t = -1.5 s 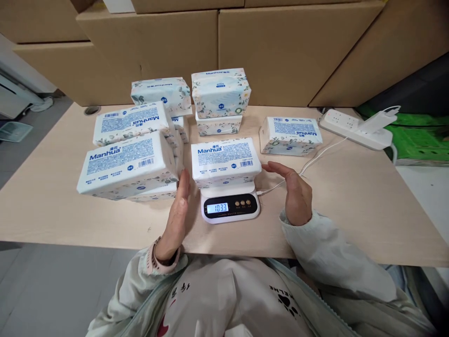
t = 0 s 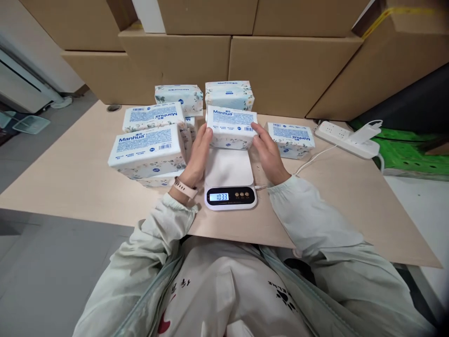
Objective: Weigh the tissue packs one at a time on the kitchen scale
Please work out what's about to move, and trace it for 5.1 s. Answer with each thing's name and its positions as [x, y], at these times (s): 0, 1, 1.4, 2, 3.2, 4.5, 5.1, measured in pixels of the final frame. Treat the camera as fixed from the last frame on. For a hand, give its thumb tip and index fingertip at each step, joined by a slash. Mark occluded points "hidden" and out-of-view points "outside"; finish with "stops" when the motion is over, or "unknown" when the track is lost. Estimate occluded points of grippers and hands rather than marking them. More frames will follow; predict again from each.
Manhua tissue pack: [291, 140] [291, 140] [293, 134] [229, 158] [229, 154] [235, 111] [229, 110]
right hand: [254, 136]/[248, 124] [329, 124]/[326, 117] [319, 134]/[316, 125] [256, 171]/[255, 149] [275, 161]/[267, 152] [246, 129]/[259, 107] [211, 145]/[201, 140]

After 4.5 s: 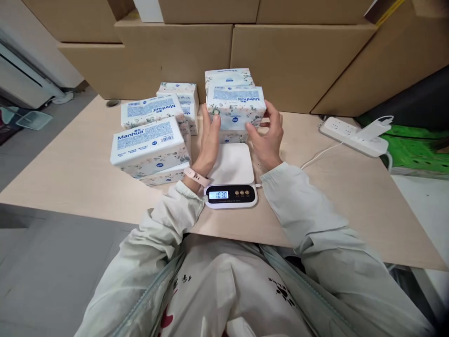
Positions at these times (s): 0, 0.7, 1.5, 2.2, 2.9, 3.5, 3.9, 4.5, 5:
Manhua tissue pack: [149, 147] [149, 147] [226, 155] [286, 128] stops
left hand: [218, 117]/[207, 95] [80, 207]/[73, 176] [201, 177]/[197, 147] [188, 191]/[177, 151] [181, 186]/[182, 151] [183, 185]/[185, 152] [186, 183]/[186, 152] [187, 182]/[188, 153] [192, 178]/[192, 155]
right hand: [246, 125]/[261, 102] [209, 142]/[199, 137] [258, 166]/[246, 149] [272, 163]/[261, 153] [274, 164]/[263, 152] [275, 164]/[261, 152] [273, 164]/[260, 153] [274, 164]/[261, 153] [269, 166]/[256, 151]

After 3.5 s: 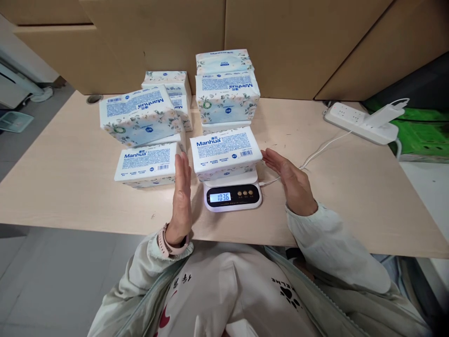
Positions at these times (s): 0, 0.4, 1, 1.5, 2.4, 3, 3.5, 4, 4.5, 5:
Manhua tissue pack: [147, 165] [147, 165] [147, 165] [147, 165] [147, 165] [151, 168] [226, 152] [229, 150] stops
left hand: [181, 195]/[180, 156] [183, 192]/[181, 156] [185, 190]/[183, 156] [190, 185]/[188, 158] [310, 135]/[302, 118] [106, 187]/[132, 173] [193, 182]/[191, 150] [183, 175]/[184, 153] [182, 175]/[187, 154] [182, 176]/[189, 156]
right hand: [283, 163]/[266, 149] [281, 164]/[264, 150] [282, 164]/[265, 150] [276, 166]/[260, 149] [311, 133]/[334, 119] [165, 157]/[158, 160] [266, 162]/[257, 138] [288, 155]/[271, 144] [284, 155]/[265, 148] [283, 157]/[264, 149]

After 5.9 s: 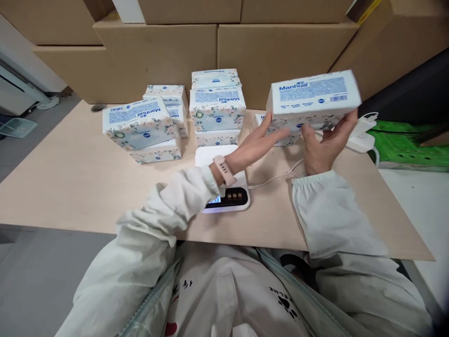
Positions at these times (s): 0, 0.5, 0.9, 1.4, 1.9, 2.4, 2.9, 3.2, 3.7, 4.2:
Manhua tissue pack: [313, 101] [286, 107] stops
Manhua tissue pack: [140, 124] [140, 124] [140, 124] [182, 136] [219, 155] stops
right hand: [303, 126]/[344, 95] [306, 124]/[325, 111] [182, 123]/[179, 120] [227, 148]/[217, 127] [264, 164]/[254, 156] [270, 162]/[257, 160] [271, 162]/[256, 161] [270, 162]/[256, 161] [268, 163]/[253, 162] [265, 167]/[252, 160]

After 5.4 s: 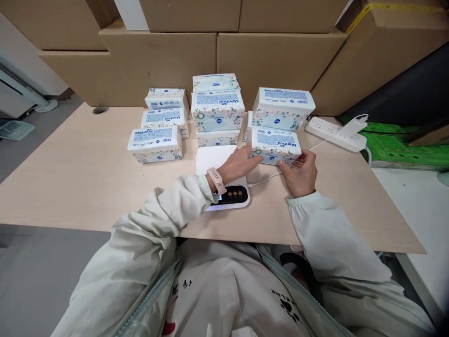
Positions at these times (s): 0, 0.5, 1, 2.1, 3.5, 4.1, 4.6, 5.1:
Manhua tissue pack: [275, 146] [267, 155] stops
Manhua tissue pack: [155, 144] [155, 144] [164, 144] [221, 155] [278, 131] [282, 129] stops
Manhua tissue pack: [165, 119] [165, 119] [165, 119] [165, 119] [165, 119] [165, 119] [168, 143] [147, 176]
left hand: [262, 156]/[263, 147] [109, 139]/[120, 140] [113, 163]/[129, 147] [161, 159]/[173, 157] [236, 165]/[244, 130] [162, 102]/[164, 104] [166, 138]/[166, 130] [97, 188]/[137, 179]
right hand: [279, 162]/[298, 150] [202, 143]/[194, 147] [199, 155]/[195, 139] [274, 164]/[262, 160] [272, 160]/[304, 143] [278, 154]/[283, 139] [190, 187]/[181, 183] [165, 193]/[175, 167]

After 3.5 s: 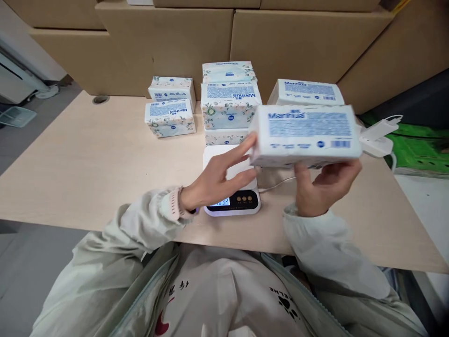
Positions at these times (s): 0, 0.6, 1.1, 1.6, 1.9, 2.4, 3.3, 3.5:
Manhua tissue pack: [170, 118] [170, 118] [173, 139] [150, 179] [197, 157] [229, 155] stops
left hand: [254, 174]/[265, 133] [167, 93]/[169, 96] [171, 135]/[171, 125] [96, 193]/[140, 181] [150, 191]/[185, 171] [189, 174]/[193, 155] [168, 171]/[186, 164] [169, 170]/[186, 163]
right hand: [291, 166]/[331, 149] [305, 163]/[315, 147] [200, 198]/[188, 189] [171, 202]/[180, 169] [240, 187]/[233, 152] [277, 178]/[267, 159] [285, 172]/[272, 162] [285, 172]/[272, 163]

